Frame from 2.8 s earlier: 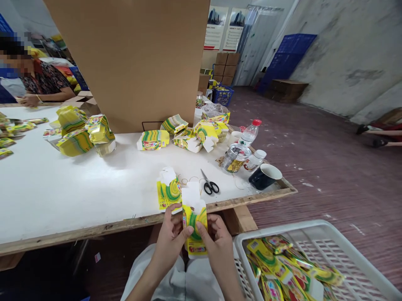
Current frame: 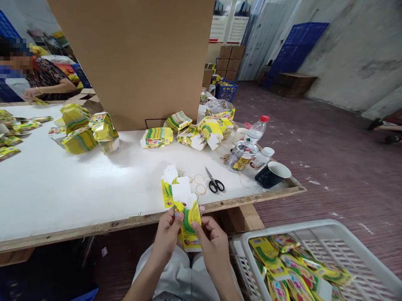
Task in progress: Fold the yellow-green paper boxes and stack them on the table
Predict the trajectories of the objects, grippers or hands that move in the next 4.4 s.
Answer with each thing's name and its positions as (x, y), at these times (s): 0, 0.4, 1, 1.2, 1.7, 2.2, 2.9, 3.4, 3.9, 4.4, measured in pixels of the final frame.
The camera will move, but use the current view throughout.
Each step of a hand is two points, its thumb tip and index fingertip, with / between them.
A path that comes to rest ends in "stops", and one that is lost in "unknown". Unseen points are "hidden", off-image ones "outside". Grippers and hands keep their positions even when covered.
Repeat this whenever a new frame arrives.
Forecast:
yellow-green paper box: (188, 218) (191, 228) (196, 243) (195, 238) (195, 239) hidden hidden hidden hidden hidden
yellow-green paper box: (170, 187) (170, 187) (170, 187) (170, 187) (170, 187) (175, 190) (182, 215) (187, 215) (194, 239) (193, 235)
left hand: (186, 211)/(186, 203) (188, 224)/(186, 203) (194, 242)/(189, 208) (195, 236)/(189, 213) (195, 236)/(188, 213) (185, 212)/(185, 195) (180, 212)/(187, 206) (188, 216)/(179, 198) (197, 240)/(191, 209) (195, 232)/(192, 213)
right hand: (194, 221)/(194, 224) (199, 223)/(199, 204) (206, 219)/(204, 219) (216, 214)/(210, 204) (197, 222)/(196, 210) (238, 225)/(238, 220) (192, 215)/(191, 212) (195, 220)/(198, 210) (206, 220)/(204, 218) (202, 225)/(200, 210)

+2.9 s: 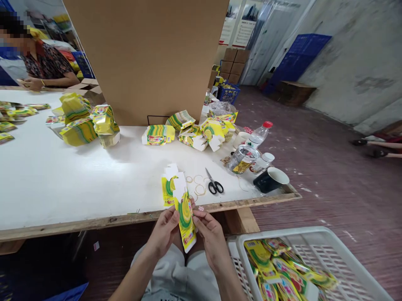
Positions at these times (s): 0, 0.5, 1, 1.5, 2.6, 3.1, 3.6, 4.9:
yellow-green paper box: (185, 215) (190, 215) (198, 239) (196, 235) hidden hidden hidden hidden
yellow-green paper box: (170, 186) (170, 186) (170, 186) (170, 186) (176, 190) (181, 213) (187, 223) (194, 244)
left hand: (181, 211)/(188, 206) (189, 216)/(179, 197) (197, 240)/(192, 209) (195, 232)/(193, 213) (182, 216)/(182, 194) (177, 210)/(186, 202) (181, 226)/(196, 213) (193, 245)/(189, 222)
right hand: (193, 215)/(191, 212) (195, 220)/(198, 210) (207, 221)/(204, 218) (203, 226)/(200, 210) (192, 202)/(193, 200) (192, 217)/(193, 210) (194, 217)/(185, 214) (205, 224)/(202, 214)

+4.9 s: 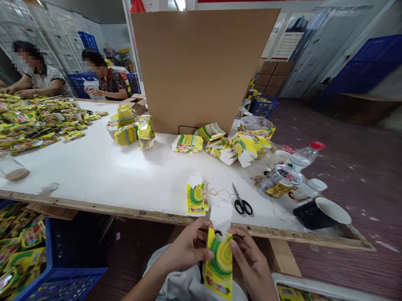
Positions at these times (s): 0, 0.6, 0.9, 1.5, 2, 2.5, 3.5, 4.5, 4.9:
yellow-green paper box: (220, 257) (218, 248) (217, 251) hidden hidden hidden hidden hidden hidden
yellow-green paper box: (197, 196) (197, 196) (197, 196) (198, 196) (207, 208) (211, 228) (219, 251) hidden hidden
yellow-green paper box: hidden hidden hidden hidden hidden (197, 195) (197, 195) (199, 197) (205, 197)
left hand: (218, 259)/(214, 234) (217, 247)/(220, 225) (216, 247)/(215, 222) (197, 216)/(198, 198) (196, 211)/(199, 199) (209, 221)/(214, 218) (216, 247)/(214, 224) (202, 223)/(208, 204) (199, 219)/(202, 211)
right hand: (231, 241)/(227, 231) (227, 236)/(223, 224) (219, 237)/(220, 224) (254, 242)/(252, 239) (217, 213)/(218, 210) (215, 235)/(214, 232) (238, 232)/(234, 224) (296, 282)/(293, 276) (210, 201)/(212, 208)

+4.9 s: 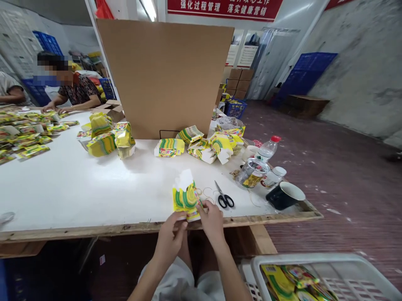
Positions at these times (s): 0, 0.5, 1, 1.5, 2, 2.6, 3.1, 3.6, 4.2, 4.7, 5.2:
yellow-green paper box: (190, 198) (196, 229) (200, 230) (210, 262) (204, 251) (275, 279) hidden hidden hidden hidden hidden
yellow-green paper box: hidden (183, 196) (183, 196) (183, 196) (183, 196) (184, 197) (192, 198) (196, 225) (205, 252) (203, 247) (209, 255)
left hand: (185, 221)/(188, 212) (192, 231)/(200, 221) (200, 227)/(188, 206) (210, 259)/(206, 222) (206, 244)/(207, 224) (192, 218)/(189, 199) (182, 211)/(179, 197) (193, 219)/(196, 216) (201, 247)/(197, 220) (203, 244)/(204, 224) (209, 250)/(206, 225)
right hand: (194, 201)/(197, 208) (205, 233)/(203, 226) (204, 236)/(207, 224) (217, 237)/(213, 246) (208, 237)/(207, 225) (277, 254)/(277, 241) (199, 204)/(199, 208) (201, 232)/(200, 232) (211, 229)/(209, 235) (205, 235)/(204, 224) (212, 232)/(206, 224)

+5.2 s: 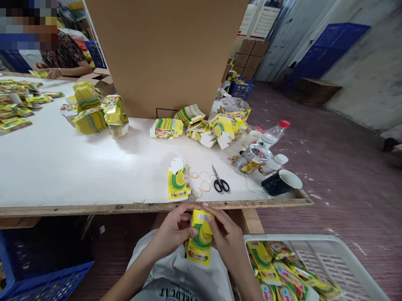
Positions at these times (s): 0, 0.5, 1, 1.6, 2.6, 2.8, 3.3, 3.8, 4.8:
yellow-green paper box: (201, 237) (258, 260) hidden hidden hidden hidden hidden hidden hidden
yellow-green paper box: (179, 180) (178, 180) (184, 181) (186, 207) (196, 226) (194, 228) (242, 250) hidden hidden
yellow-green paper box: hidden hidden hidden (178, 180) (178, 180) (178, 180) (178, 180) (180, 179) (192, 217)
left hand: (201, 233)/(200, 209) (185, 204)/(185, 185) (176, 199)/(180, 192) (183, 203)/(187, 201) (193, 224)/(193, 207) (193, 225)/(195, 205) (199, 217)/(200, 194) (181, 202)/(185, 199) (189, 213)/(188, 195)
right hand: (205, 216)/(200, 208) (248, 230)/(248, 226) (194, 187)/(195, 187) (192, 213)/(190, 214) (210, 206)/(205, 198) (197, 215)/(197, 203) (247, 236)/(246, 227) (186, 184)/(188, 188) (197, 212)/(199, 194)

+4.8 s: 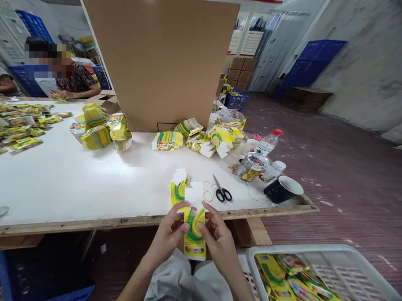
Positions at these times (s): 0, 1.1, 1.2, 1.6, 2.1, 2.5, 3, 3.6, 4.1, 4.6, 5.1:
yellow-green paper box: (195, 226) (198, 239) (199, 239) (252, 266) hidden hidden hidden hidden hidden hidden hidden
yellow-green paper box: (180, 189) (180, 189) (180, 189) (180, 189) (181, 190) (186, 194) (191, 209) (188, 219) (197, 227) (202, 248) (206, 251)
left hand: (193, 224)/(191, 206) (199, 234)/(199, 214) (198, 233)/(199, 214) (204, 227)/(206, 207) (185, 207)/(186, 193) (172, 202)/(174, 194) (183, 208)/(187, 199) (186, 211)/(192, 208) (192, 223)/(188, 202) (196, 238)/(197, 217) (202, 243)/(202, 218)
right hand: (200, 223)/(202, 205) (200, 230)/(203, 217) (201, 229)/(204, 217) (255, 244)/(251, 236) (190, 196)/(192, 200) (197, 198)/(196, 202) (202, 212)/(201, 210) (194, 223)/(192, 220) (203, 223)/(204, 205) (216, 217)/(213, 214) (201, 226)/(199, 216)

